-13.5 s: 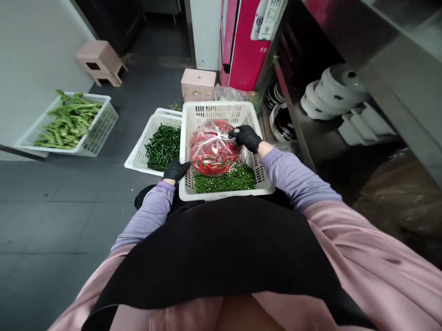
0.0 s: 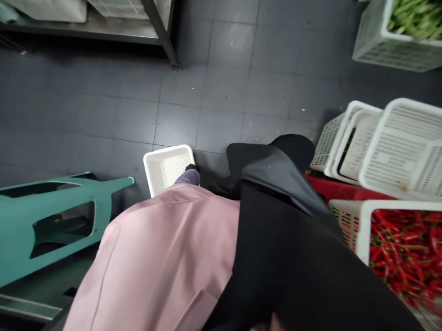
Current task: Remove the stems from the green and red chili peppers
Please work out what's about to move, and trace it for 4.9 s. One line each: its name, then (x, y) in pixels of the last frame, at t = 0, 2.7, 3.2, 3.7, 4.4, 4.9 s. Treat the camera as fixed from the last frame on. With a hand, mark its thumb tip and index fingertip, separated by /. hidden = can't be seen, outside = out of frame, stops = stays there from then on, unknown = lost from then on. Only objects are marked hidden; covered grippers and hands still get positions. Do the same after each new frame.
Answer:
handful of red chilies: hidden (402, 250) (395, 263) (427, 290) (433, 288) outside

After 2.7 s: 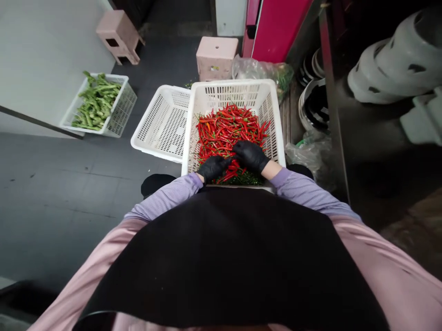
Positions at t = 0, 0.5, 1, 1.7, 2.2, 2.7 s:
handful of red chilies: (233, 154) (236, 174) (254, 153) (247, 157) (246, 158) hidden
left hand: (234, 159)/(226, 171) (242, 164)/(232, 179) unknown
right hand: (236, 156)/(233, 153) (233, 175)/(232, 176) (241, 155)/(244, 156) (240, 149)/(248, 155) (237, 151)/(244, 154) unknown

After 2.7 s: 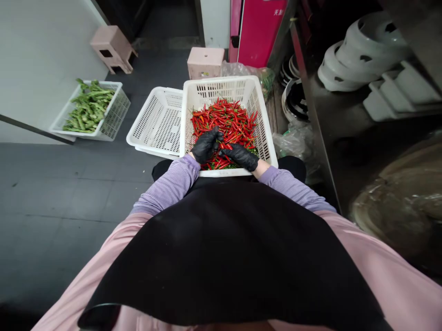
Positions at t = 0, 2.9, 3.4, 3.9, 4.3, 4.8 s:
handful of red chilies: hidden (243, 131) (242, 144) (238, 145) (245, 146) (238, 136)
left hand: (223, 125)/(218, 137) (232, 146)/(230, 150) (214, 151)/(215, 144) (239, 143)/(232, 146) (221, 148)/(223, 149) (220, 153)/(222, 149)

